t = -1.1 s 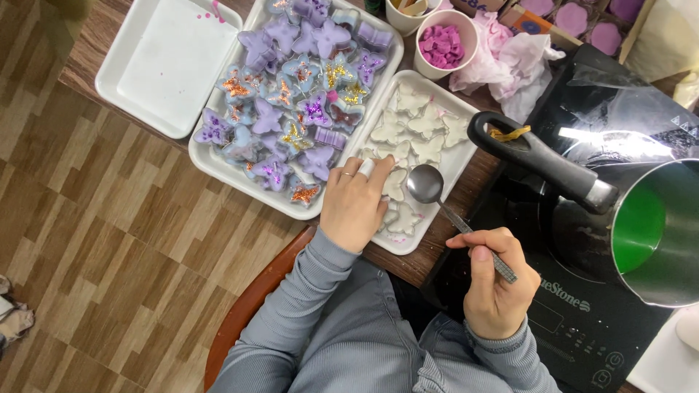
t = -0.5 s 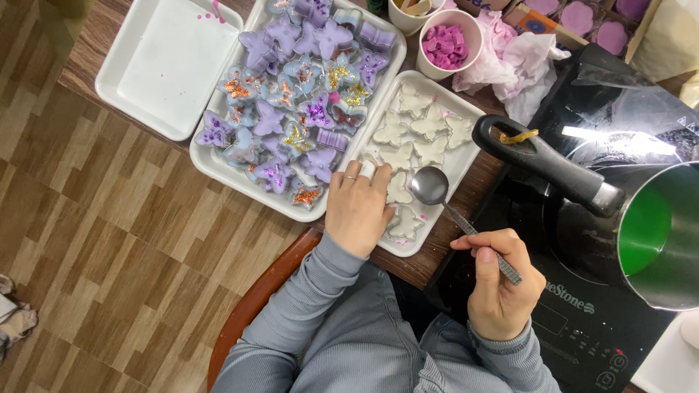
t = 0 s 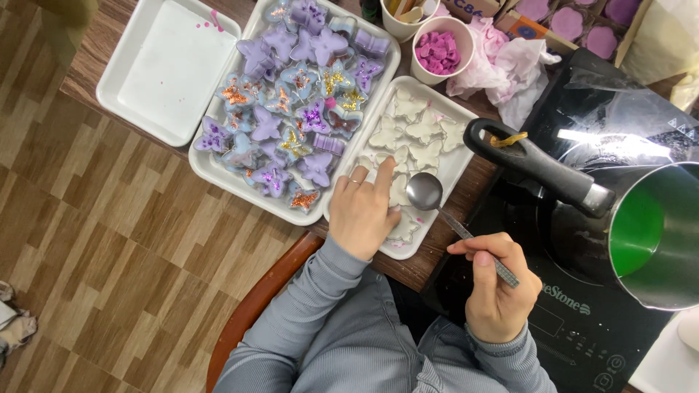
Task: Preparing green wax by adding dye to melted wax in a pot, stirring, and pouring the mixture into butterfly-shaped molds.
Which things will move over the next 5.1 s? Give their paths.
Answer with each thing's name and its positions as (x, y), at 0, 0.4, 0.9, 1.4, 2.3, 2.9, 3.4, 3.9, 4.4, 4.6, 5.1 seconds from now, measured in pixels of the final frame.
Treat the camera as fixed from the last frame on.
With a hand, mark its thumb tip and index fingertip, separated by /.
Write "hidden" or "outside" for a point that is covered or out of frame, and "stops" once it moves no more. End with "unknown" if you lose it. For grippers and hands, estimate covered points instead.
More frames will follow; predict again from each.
metal spoon: (450, 221) (497, 247) (651, 322) (684, 296) (653, 257) (634, 258) outside outside outside outside outside
butterfly mold with white wax base: (396, 191) (416, 211) (559, 277) (596, 269) (580, 240) (603, 243) (658, 250) (674, 254) stops
left hand: (396, 209)/(388, 157) (422, 235)/(401, 171) (536, 302)/(534, 222) (572, 292)/(576, 215) (555, 267)/(561, 208) (573, 268)/(580, 207) (620, 272)/(634, 215) (642, 274)/(661, 214) (641, 273)/(645, 213) (647, 270)/(651, 214) (636, 273)/(637, 212)
right hand: (485, 248)/(472, 241) (556, 296)/(561, 286) outside outside outside outside outside outside outside outside outside

